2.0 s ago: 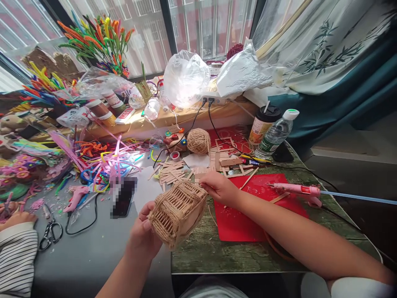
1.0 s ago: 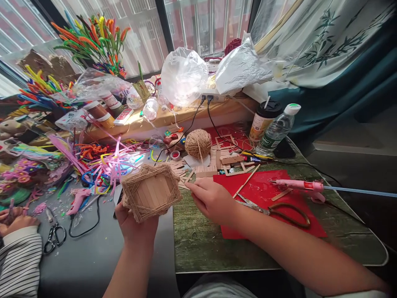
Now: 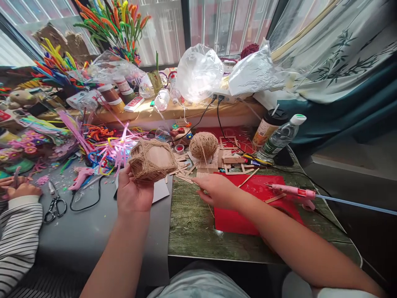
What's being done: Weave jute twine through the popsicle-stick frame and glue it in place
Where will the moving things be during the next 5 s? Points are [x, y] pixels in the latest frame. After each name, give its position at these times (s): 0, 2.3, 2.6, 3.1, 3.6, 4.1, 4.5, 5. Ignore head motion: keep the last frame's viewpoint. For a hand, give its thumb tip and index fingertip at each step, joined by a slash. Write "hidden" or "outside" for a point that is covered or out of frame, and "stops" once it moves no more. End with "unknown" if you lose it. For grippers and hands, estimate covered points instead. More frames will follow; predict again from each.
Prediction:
twine-woven popsicle-stick basket: [153, 161] hidden [142, 174] [158, 175] [155, 177] [158, 176] [156, 175] [165, 168]
ball of jute twine: [203, 147] [203, 147] [203, 147] [203, 147] [198, 140] [224, 133] [229, 135] [229, 135]

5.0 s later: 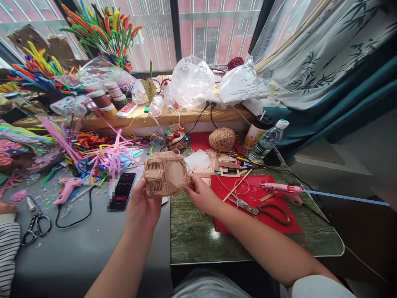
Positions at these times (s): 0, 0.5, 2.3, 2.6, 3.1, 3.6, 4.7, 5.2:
twine-woven popsicle-stick basket: [166, 174] [185, 224] hidden [186, 168] [187, 168] [187, 170] [194, 176] [195, 178]
left hand: [145, 178]/[150, 172] [165, 257]/[176, 234] unknown
right hand: [186, 185]/[184, 174] [203, 203]/[189, 184] [201, 187]/[195, 188] [199, 188]/[194, 188] [197, 191]/[192, 191] [196, 194]/[191, 196] [194, 188]/[195, 191] [197, 186]/[195, 187]

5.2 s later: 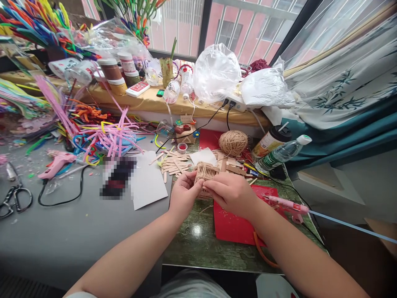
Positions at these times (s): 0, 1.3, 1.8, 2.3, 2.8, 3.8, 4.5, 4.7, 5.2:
twine-woven popsicle-stick basket: [207, 179] [208, 184] [207, 186] [212, 186] [214, 190] [215, 195] [214, 196] [213, 198] [214, 193]
left hand: [203, 179]/[197, 174] [204, 181]/[199, 176] [203, 182]/[199, 176] [207, 186]/[203, 179] [210, 190]/[206, 182] [216, 195]/[210, 180] [213, 193]/[213, 186] [213, 196]/[211, 189] [216, 196]/[209, 185]
right hand: [209, 188]/[206, 189] [204, 196]/[199, 196] [211, 184]/[206, 183] [214, 181]/[212, 182] [218, 185]/[209, 186] [217, 191]/[210, 190] [216, 193]/[209, 194] [215, 195]/[208, 196] [219, 189]/[212, 185]

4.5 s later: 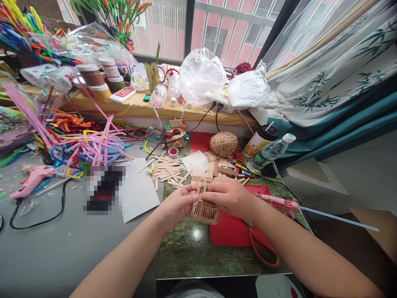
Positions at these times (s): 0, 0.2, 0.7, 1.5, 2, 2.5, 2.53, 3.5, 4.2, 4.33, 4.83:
twine-woven popsicle-stick basket: [205, 202] [204, 204] [205, 199] [213, 203] [213, 199] [216, 203] [216, 203] [224, 205] [234, 219] stops
left hand: [204, 200]/[204, 192] [204, 203]/[203, 194] [208, 202]/[201, 191] [206, 210]/[202, 195] [208, 205]/[203, 193] [206, 215]/[204, 198] [206, 216]/[204, 199] [208, 223]/[212, 209] [215, 233]/[226, 227] [215, 235]/[227, 231] [217, 232]/[228, 231]
right hand: [207, 199]/[200, 200] [206, 201]/[200, 203] [210, 194]/[203, 191] [220, 181]/[217, 183] [220, 178]/[218, 180] [224, 179]/[222, 180] [225, 180]/[222, 180] [233, 182]/[230, 183] [242, 183]/[238, 180] [242, 184]/[238, 179] [240, 186]/[235, 183]

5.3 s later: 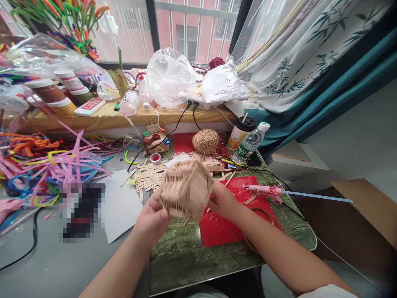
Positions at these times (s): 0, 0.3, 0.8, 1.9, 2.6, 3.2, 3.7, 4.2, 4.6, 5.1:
twine-woven popsicle-stick basket: [186, 190] [166, 173] [158, 175] [161, 174] [168, 177] [167, 179] [169, 180] [181, 181] [182, 184] [180, 192]
left hand: [167, 211]/[171, 191] [150, 181]/[151, 173] [144, 179]/[147, 172] [154, 179]/[154, 173] [174, 192]/[168, 181] [179, 197]/[172, 186] [179, 198]/[173, 189] [179, 206]/[188, 195] [175, 210]/[191, 198] [171, 218]/[184, 207]
right hand: [200, 195]/[194, 193] [188, 196]/[186, 200] [185, 193]/[183, 200] [184, 206]/[181, 213] [174, 193]/[174, 200] [168, 186]/[174, 192] [176, 189]/[178, 197] [199, 190]/[199, 192] [201, 195]/[203, 197] [198, 206]/[198, 207]

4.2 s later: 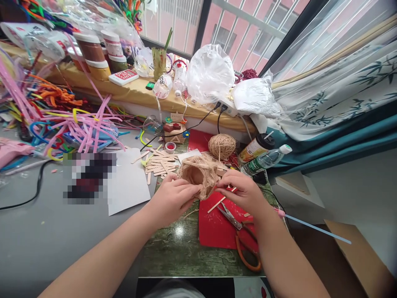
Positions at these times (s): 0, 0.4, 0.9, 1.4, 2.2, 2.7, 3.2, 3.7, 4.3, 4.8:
twine-woven popsicle-stick basket: [200, 175] [197, 178] [195, 185] [197, 193] [192, 196] [190, 202] [185, 208] stops
left hand: [192, 199]/[204, 191] [185, 201]/[205, 194] [182, 207]/[196, 201] [179, 210]/[192, 207] [172, 207]/[184, 207] [172, 213]/[184, 215] [166, 220]/[174, 221] [165, 214]/[178, 216] [170, 208]/[178, 213] [170, 193]/[179, 194]
right hand: [218, 189]/[217, 190] [212, 194]/[213, 197] [208, 203]/[208, 204] [208, 209]/[209, 209] [209, 209]/[207, 207] [209, 203]/[206, 203] [210, 203]/[208, 205] [206, 202]/[206, 202] [206, 207]/[198, 203] [206, 211]/[198, 206]

